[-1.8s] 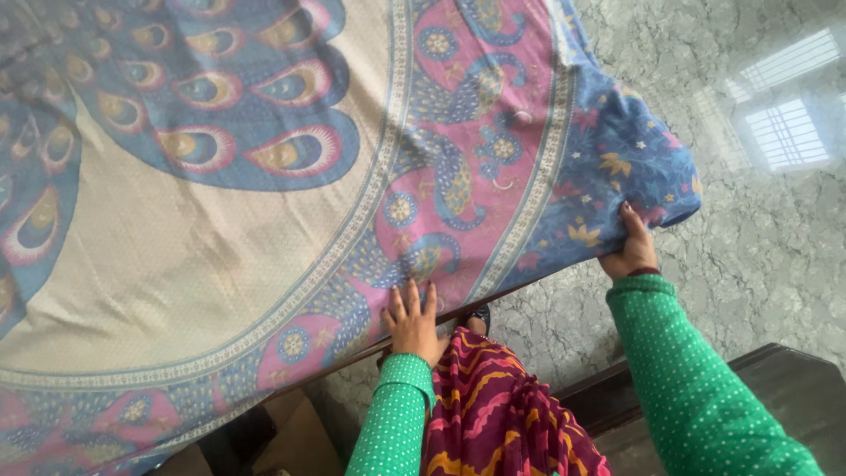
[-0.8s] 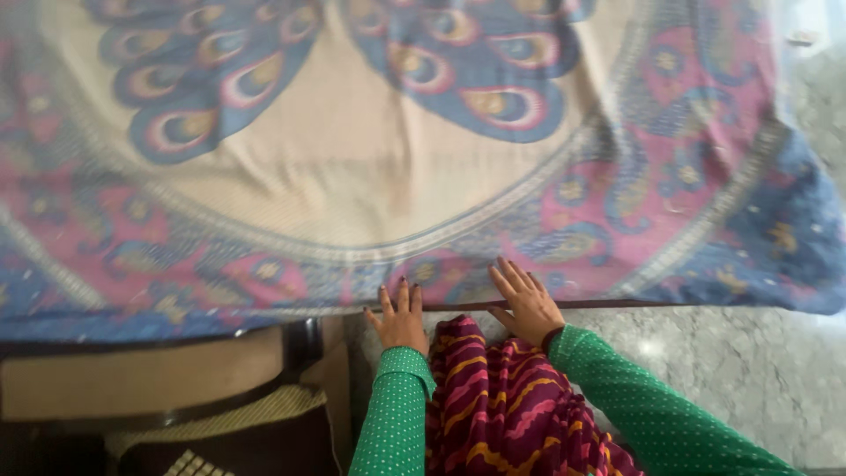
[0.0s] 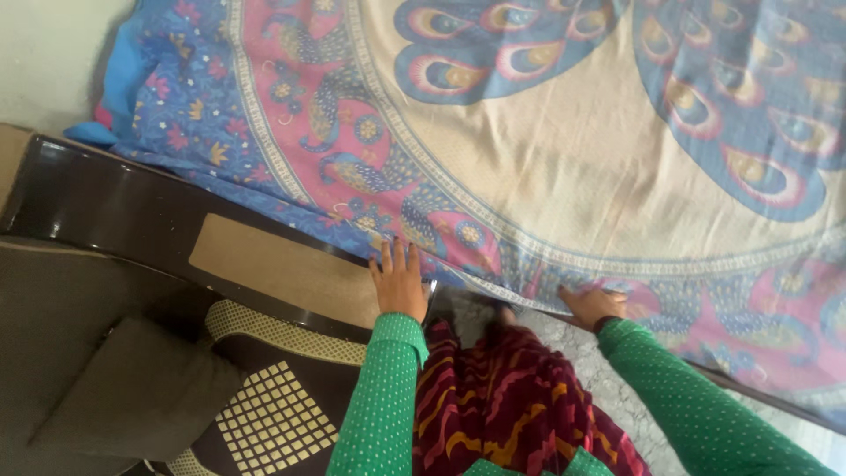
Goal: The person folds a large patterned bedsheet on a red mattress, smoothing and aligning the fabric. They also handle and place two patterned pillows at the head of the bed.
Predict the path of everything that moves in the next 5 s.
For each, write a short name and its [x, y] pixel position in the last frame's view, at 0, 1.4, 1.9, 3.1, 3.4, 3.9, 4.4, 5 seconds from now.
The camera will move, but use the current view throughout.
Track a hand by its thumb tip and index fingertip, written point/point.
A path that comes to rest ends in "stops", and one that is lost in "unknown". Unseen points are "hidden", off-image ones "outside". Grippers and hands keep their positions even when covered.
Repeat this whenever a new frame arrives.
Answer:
peacock-patterned bedsheet: [516, 152] [458, 110] [426, 102] [325, 62] [284, 46] [291, 38] [281, 43] [313, 52]
left hand: [425, 286]/[409, 244] [359, 193]/[352, 202] [296, 152]/[309, 149] [167, 132]/[165, 135] [111, 103]/[61, 96] [83, 107]/[70, 104] [134, 115]/[99, 105] [170, 148]/[144, 146]
right hand: [557, 297]/[580, 292] [404, 241]/[402, 203] [410, 186]/[400, 165] [270, 189]/[287, 123] stops

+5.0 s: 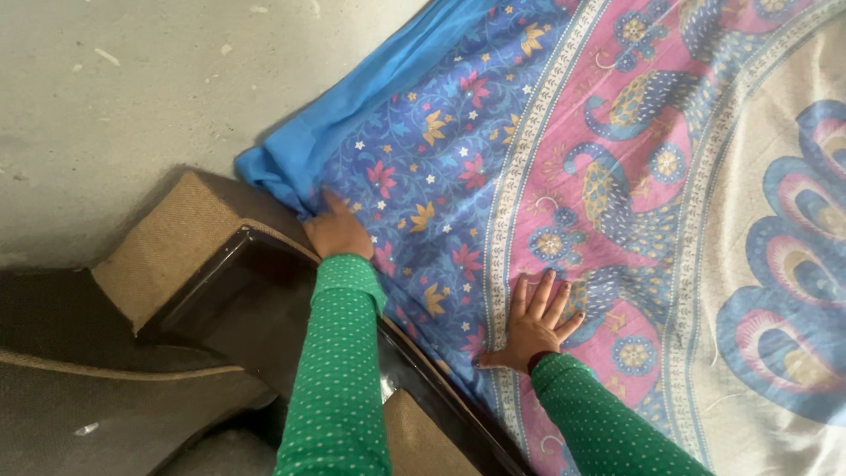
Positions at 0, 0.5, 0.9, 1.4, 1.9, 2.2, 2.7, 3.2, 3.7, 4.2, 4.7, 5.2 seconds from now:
peacock-patterned bedsheet: [621, 225] [626, 222] [623, 226] [610, 242] [627, 298] [638, 307] [655, 312] [664, 309] [680, 349] [769, 374] outside outside
left hand: [356, 220]/[325, 200] [353, 167]/[345, 181] [338, 166]/[338, 176] [414, 305]/[380, 272] [410, 309]/[406, 304] [429, 314]/[408, 307] [461, 297]/[405, 309] [436, 289]/[430, 273] [554, 414]/[545, 364] [559, 448]/[546, 399] outside outside
right hand: [475, 368]/[528, 276] [475, 368]/[527, 276] [477, 369]/[529, 278] [474, 369]/[528, 277] [481, 366]/[521, 287] [489, 416]/[497, 363] [522, 414]/[526, 364] [524, 456]/[516, 390] outside/[589, 438] outside outside outside

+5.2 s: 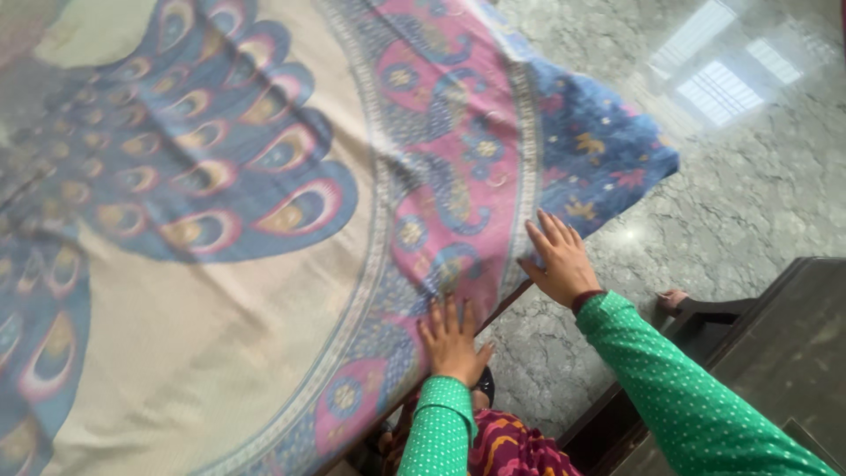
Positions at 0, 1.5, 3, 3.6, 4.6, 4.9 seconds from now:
peacock-patterned bedsheet: [264, 212] [361, 55] [384, 65] [395, 83] [376, 80] [361, 78]
left hand: [492, 349]/[464, 298] [525, 237]/[523, 204] [595, 139]/[547, 135] [673, 170]/[628, 140] [607, 123]/[563, 89] [604, 133]/[559, 98]
right hand: [523, 262]/[529, 221] [597, 168]/[612, 130] [576, 163]/[555, 177] [640, 141]/[630, 145] [628, 165]/[643, 138] [604, 177]/[598, 108]

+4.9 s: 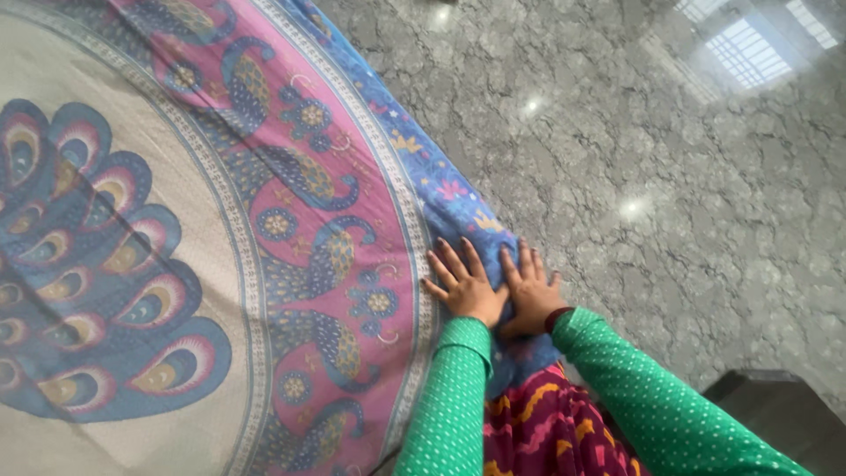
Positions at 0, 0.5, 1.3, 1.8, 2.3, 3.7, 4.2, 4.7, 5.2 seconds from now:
peacock-patterned bedsheet: [218, 251] [228, 230] [283, 313] [258, 306] [271, 313] [329, 282] [319, 285] [300, 282] [293, 282]
left hand: [509, 282]/[462, 237] [515, 278]/[462, 239] [514, 276]/[461, 239] [515, 278]/[463, 241] [509, 274]/[457, 240] [512, 298]/[497, 297] [514, 283]/[516, 267] [383, 219]/[359, 233] [402, 188]/[403, 190]
right hand: [503, 337]/[506, 249] [507, 326]/[513, 236] [529, 314]/[508, 237] [413, 168]/[412, 165] [370, 173]/[386, 177] [335, 155]/[335, 172] [343, 151]/[341, 158] [349, 130]/[353, 141] [343, 92]/[350, 107]

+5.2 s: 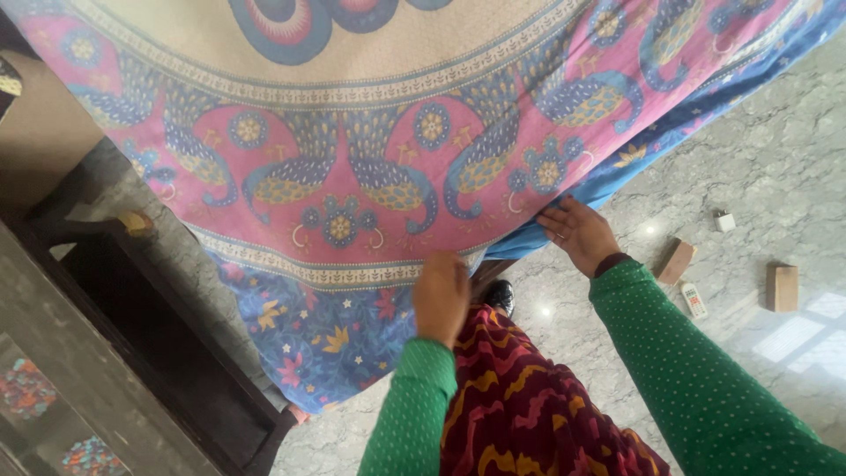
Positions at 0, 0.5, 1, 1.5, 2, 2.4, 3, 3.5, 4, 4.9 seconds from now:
peacock-patterned bedsheet: [370, 139] [371, 129] [388, 101] [420, 43] outside outside outside outside outside outside
left hand: [463, 270]/[461, 271] [534, 264]/[544, 244] [553, 224]/[542, 157] [547, 222]/[533, 159] [548, 224]/[526, 166] [621, 155]/[607, 152] [639, 85]/[625, 84] [631, 92]/[616, 96] [623, 98]/[606, 102] [624, 101]/[610, 104]
right hand: [570, 201]/[556, 201] [601, 192]/[586, 194] [608, 166]/[623, 143] [656, 114]/[641, 113] [706, 78]/[659, 90] [754, 45]/[683, 53] outside outside outside outside

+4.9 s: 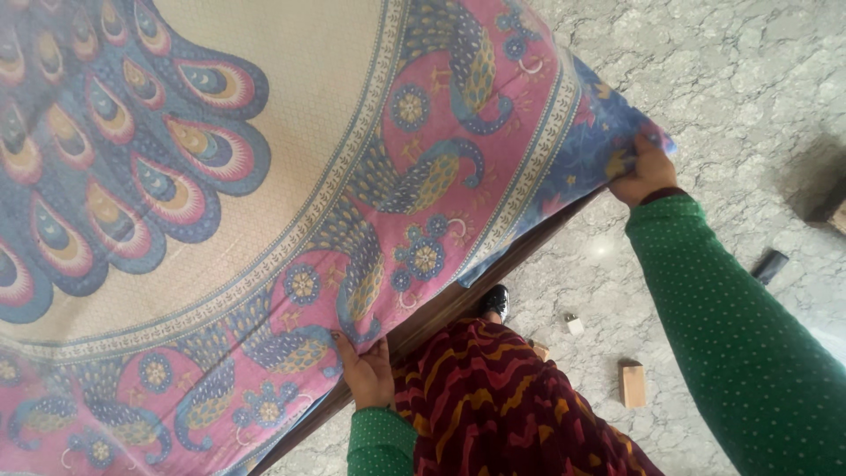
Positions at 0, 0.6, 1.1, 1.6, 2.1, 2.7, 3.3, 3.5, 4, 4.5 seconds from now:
peacock-patterned bedsheet: [264, 212] [265, 194] [280, 162] [241, 128] [246, 69] [279, 62] [314, 121] [323, 132] [316, 123] [277, 134]
left hand: [336, 338]/[348, 320] [476, 232]/[445, 183] [514, 236]/[487, 173] [517, 240]/[485, 183] [515, 251]/[482, 190] [529, 200]/[473, 161] [564, 134]/[493, 110] [565, 136]/[495, 112] [572, 126]/[494, 113] [594, 137]/[522, 124]
right hand: [652, 132]/[625, 123] [538, 163]/[562, 124] [527, 171]/[564, 105] [560, 101]/[575, 92] [553, 120]/[573, 95] [561, 86]/[543, 119] [596, 114]/[560, 145] [609, 161]/[601, 159] [600, 115]/[558, 141] [570, 161]/[559, 161]

